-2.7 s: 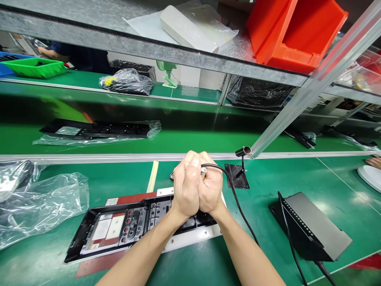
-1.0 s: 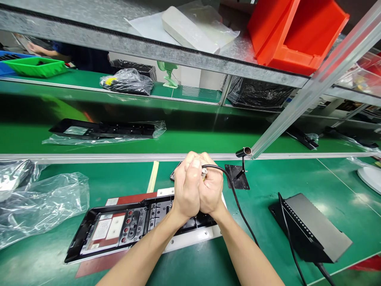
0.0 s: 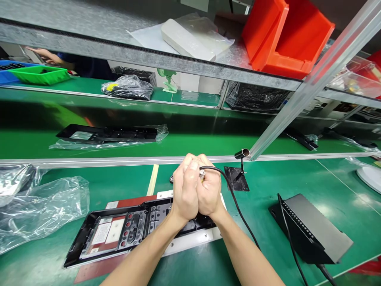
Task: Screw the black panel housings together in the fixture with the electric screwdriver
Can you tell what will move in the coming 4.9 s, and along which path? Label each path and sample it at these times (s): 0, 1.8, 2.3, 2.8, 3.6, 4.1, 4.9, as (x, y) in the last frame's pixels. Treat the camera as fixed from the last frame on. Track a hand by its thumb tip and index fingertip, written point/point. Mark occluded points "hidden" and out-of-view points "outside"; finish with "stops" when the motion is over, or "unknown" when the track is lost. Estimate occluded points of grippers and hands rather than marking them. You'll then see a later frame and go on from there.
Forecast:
yellow corded electric screwdriver: (201, 176) (200, 183) (200, 185) (199, 186) (193, 191) stops
right hand: (190, 169)/(194, 180) (192, 164)/(197, 185) (194, 166)/(199, 188) (193, 167)/(198, 186) (195, 167)/(200, 186) (193, 167)/(198, 188) (191, 168)/(196, 188)

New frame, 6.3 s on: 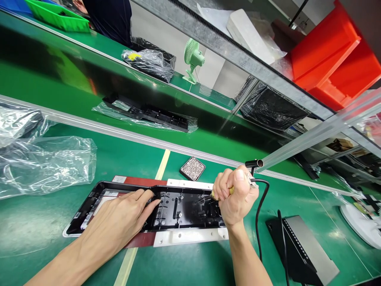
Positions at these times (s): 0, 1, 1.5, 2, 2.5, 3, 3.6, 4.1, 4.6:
yellow corded electric screwdriver: (230, 190) (231, 191) (232, 191) (237, 191) (223, 205) (205, 208) (200, 214) (202, 202) (198, 208)
right hand: (236, 167)/(233, 189) (237, 168)/(234, 189) (236, 168)/(233, 188) (247, 170)/(242, 189) (243, 175)/(232, 200) (220, 177)/(212, 203) (214, 183)/(206, 209) (218, 171)/(209, 197) (210, 175)/(206, 202)

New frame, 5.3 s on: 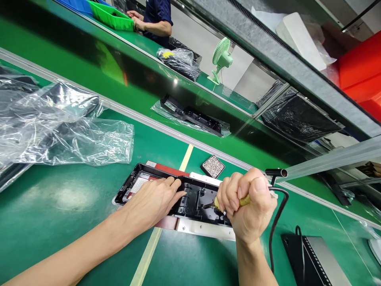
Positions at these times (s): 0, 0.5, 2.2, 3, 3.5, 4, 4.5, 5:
yellow corded electric screwdriver: (238, 202) (238, 200) (258, 187) (258, 190) (259, 191) (255, 190) (253, 197) (250, 196)
left hand: (182, 191)/(175, 191) (182, 191)/(175, 191) (286, 178)/(262, 182) (277, 176)/(267, 186) (277, 177)/(267, 191) (274, 178)/(265, 192) (270, 178)/(266, 192) (265, 173)/(264, 188)
right hand: (252, 174)/(245, 199) (253, 173)/(243, 197) (235, 175)/(237, 160) unknown

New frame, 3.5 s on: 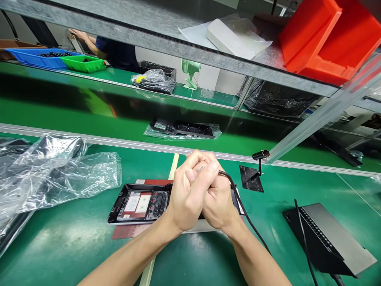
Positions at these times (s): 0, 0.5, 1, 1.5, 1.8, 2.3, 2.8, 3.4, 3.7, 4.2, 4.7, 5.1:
yellow corded electric screwdriver: (205, 176) (207, 177) (207, 183) stops
left hand: (216, 161)/(215, 175) (214, 163)/(215, 176) (211, 163)/(215, 176) (208, 160)/(216, 173) stops

